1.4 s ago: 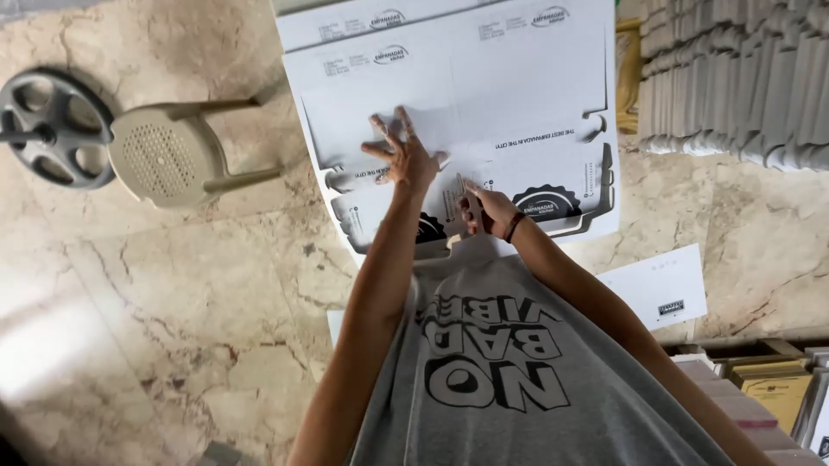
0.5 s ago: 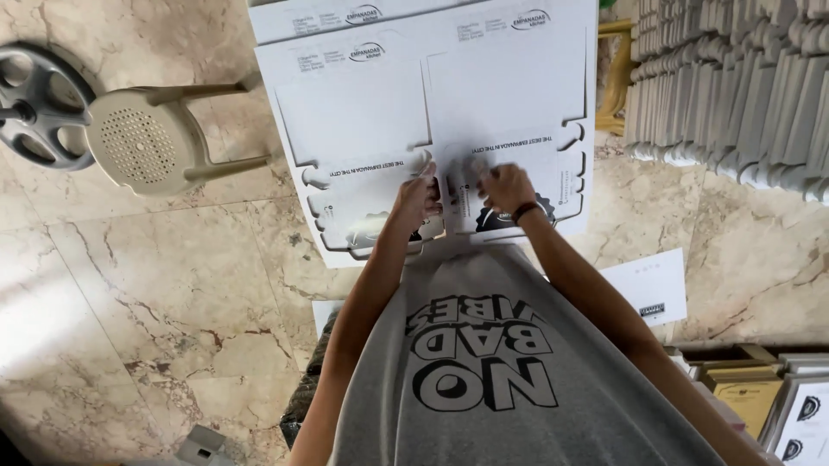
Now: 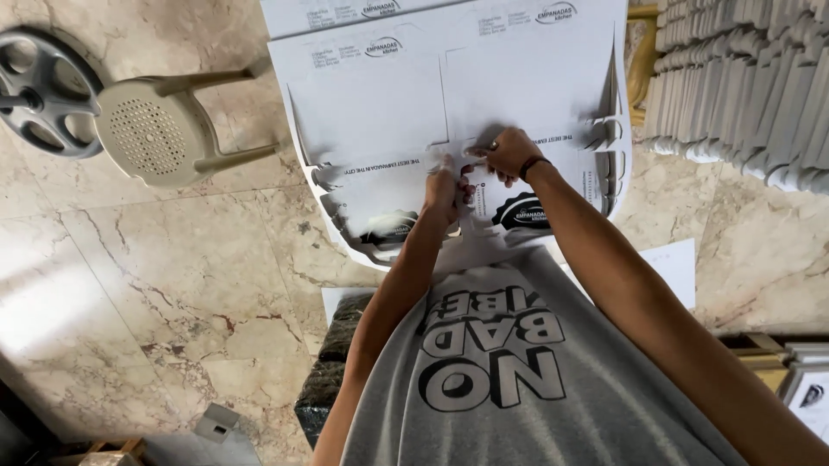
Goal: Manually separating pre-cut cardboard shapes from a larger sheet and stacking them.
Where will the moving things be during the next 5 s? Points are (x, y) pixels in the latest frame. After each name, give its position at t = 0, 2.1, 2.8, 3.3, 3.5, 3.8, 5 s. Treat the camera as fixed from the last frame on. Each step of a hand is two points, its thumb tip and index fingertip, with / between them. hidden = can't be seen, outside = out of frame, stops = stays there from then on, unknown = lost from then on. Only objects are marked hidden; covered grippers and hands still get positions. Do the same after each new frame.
white die-cut cardboard sheet with border frame: (453, 136) (445, 160) (590, 205) (427, 184) (423, 149) (417, 138) (441, 134)
left hand: (444, 156)/(472, 170) (465, 68)/(454, 22) (285, 241)/(318, 238) (423, 262)/(433, 254) (423, 269)/(426, 264) (317, 253)/(290, 253) (576, 196)/(554, 128)
right hand: (474, 157)/(488, 176) (445, 259)/(458, 235) (680, 324)/(658, 304) (513, 133)/(537, 39) (593, 169)/(622, 145) (557, 236)/(555, 225) (582, 219)/(581, 226)

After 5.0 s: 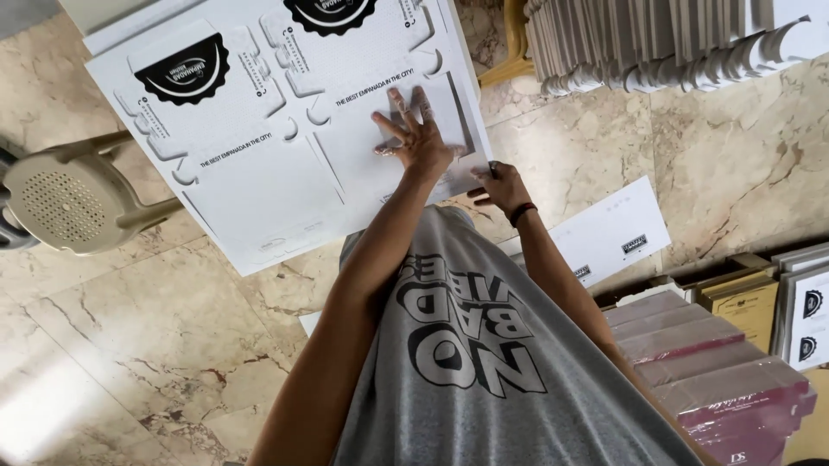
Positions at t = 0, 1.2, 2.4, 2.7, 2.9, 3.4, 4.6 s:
white die-cut cardboard sheet with border frame: (304, 119) (312, 102) (309, 123) (311, 128) (318, 122) (325, 119) (325, 134)
white printed box cutouts: hidden hidden hidden hidden hidden (384, 95) (404, 112)
left hand: (464, 148)/(414, 84) (433, 166)/(437, 115) (364, 188)/(400, 147) (360, 167)/(403, 149) (357, 170)/(403, 144) (359, 167)/(402, 146) (383, 236)/(368, 231)
right hand: (474, 168)/(476, 176) (485, 160)/(499, 156) (362, 211)/(377, 237) (354, 207)/(349, 213) (361, 205)/(351, 228) (365, 210)/(352, 228) (445, 163)/(438, 167)

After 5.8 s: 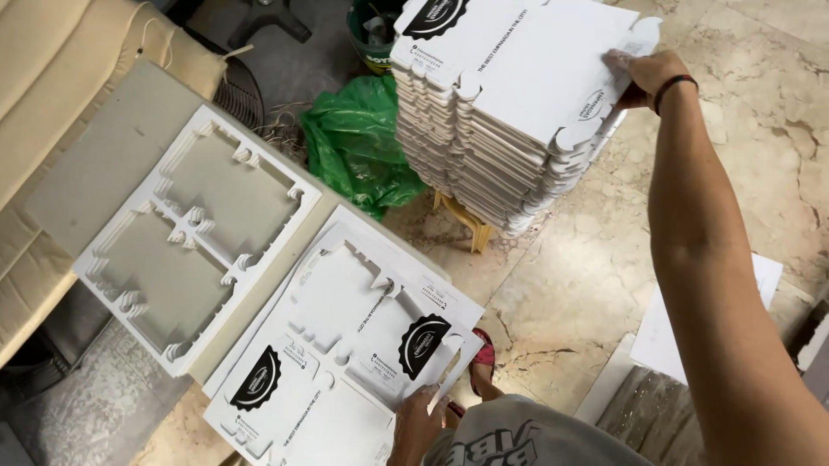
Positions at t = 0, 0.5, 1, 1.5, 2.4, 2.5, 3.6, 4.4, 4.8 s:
white die-cut cardboard sheet with border frame: (334, 366) (347, 340) (358, 331) (353, 352) (372, 349) (349, 372) (350, 379) (352, 391) (351, 388)
white printed box cutouts: (525, 62) (617, 208) (617, 208) (617, 208) (617, 208) (617, 208) hidden hidden hidden
left hand: (447, 400)/(438, 389) (445, 390)/(440, 371) (434, 407)/(431, 376) (433, 434)/(432, 392) (421, 446)/(419, 408) (429, 441)/(427, 405) (385, 417)/(329, 403) (389, 427)/(355, 391) (396, 427)/(353, 393)
right hand: (601, 56)/(617, 82) outside outside outside outside outside (424, 416)/(405, 417) (398, 431)/(410, 461) (397, 433)/(403, 463)

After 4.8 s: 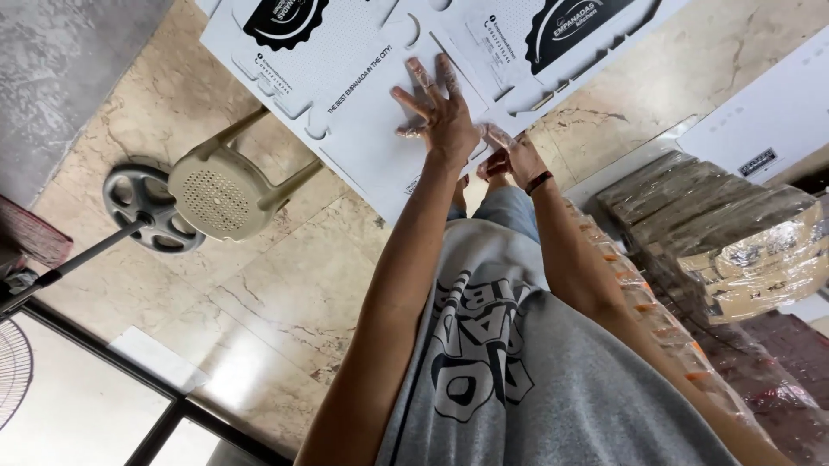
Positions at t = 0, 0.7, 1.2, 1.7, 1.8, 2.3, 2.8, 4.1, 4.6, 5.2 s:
white die-cut cardboard sheet with border frame: (434, 52) (430, 37) (423, 84) (398, 100) (396, 106) (393, 104) (415, 30) (419, 4) (415, 0) outside
left hand: (475, 124)/(437, 60) (473, 131)/(441, 62) (418, 157)/(436, 101) (370, 170)/(411, 133) (372, 166)/(412, 130) (391, 173)/(413, 127) (345, 183)/(305, 160) (325, 144)/(301, 117) (299, 144)/(294, 111) (223, 188)/(214, 124)
right hand: (489, 127)/(483, 163) (478, 128)/(488, 120) (480, 144)/(479, 165) (401, 197)/(412, 211) (404, 195)/(408, 209) (390, 212)/(409, 238) (490, 186)/(494, 166) outside outside outside

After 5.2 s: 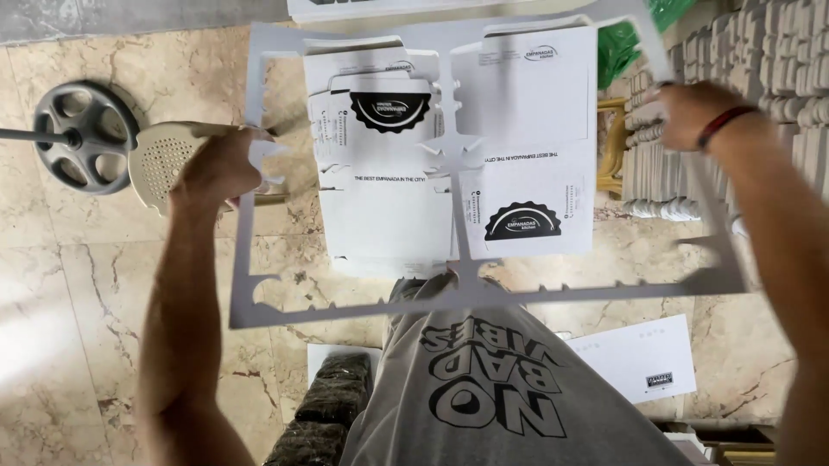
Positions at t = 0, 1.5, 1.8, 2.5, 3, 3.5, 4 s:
white die-cut cardboard sheet with border frame: (456, 162) outside outside outside stops
white printed box cutouts: (386, 179) (386, 179) (386, 179) (395, 176) (387, 222) (422, 181) (433, 181)
left hand: (246, 183)/(270, 140) outside outside (396, 104)/(390, 55) (376, 158)/(364, 133) (311, 154)/(309, 122) (328, 167)/(299, 110)
right hand: (673, 138)/(651, 102) outside unknown

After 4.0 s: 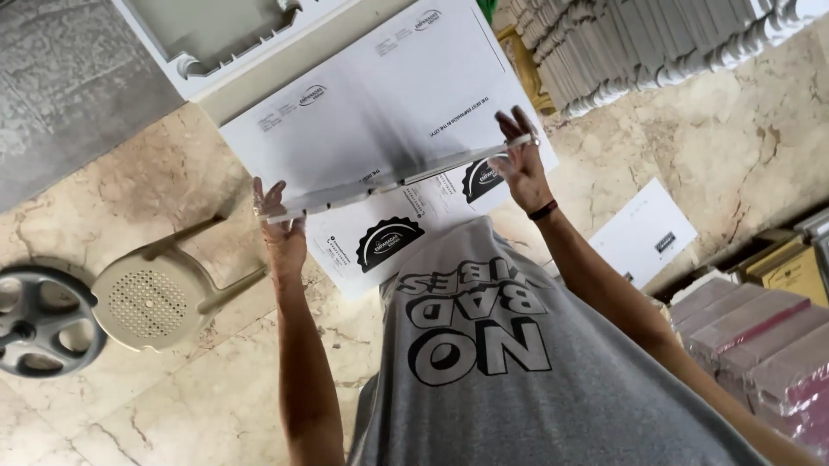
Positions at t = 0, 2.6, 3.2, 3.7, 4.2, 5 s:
white printed box cutouts: (402, 181) hidden outside stops
white printed pre-cut cardboard sheet: (389, 136) (393, 149) (386, 149) (395, 158) (395, 144) (392, 183)
left hand: (303, 219)/(251, 183) (346, 266)/(324, 271) (326, 279)/(317, 278) (332, 281)/(320, 280) (337, 288)/(318, 286) (522, 183)/(495, 130)
right hand: (497, 162)/(515, 107) (542, 136)/(554, 123) (535, 151)/(540, 155) (540, 145)/(542, 143) (545, 166)/(538, 171) (537, 183)/(545, 196)

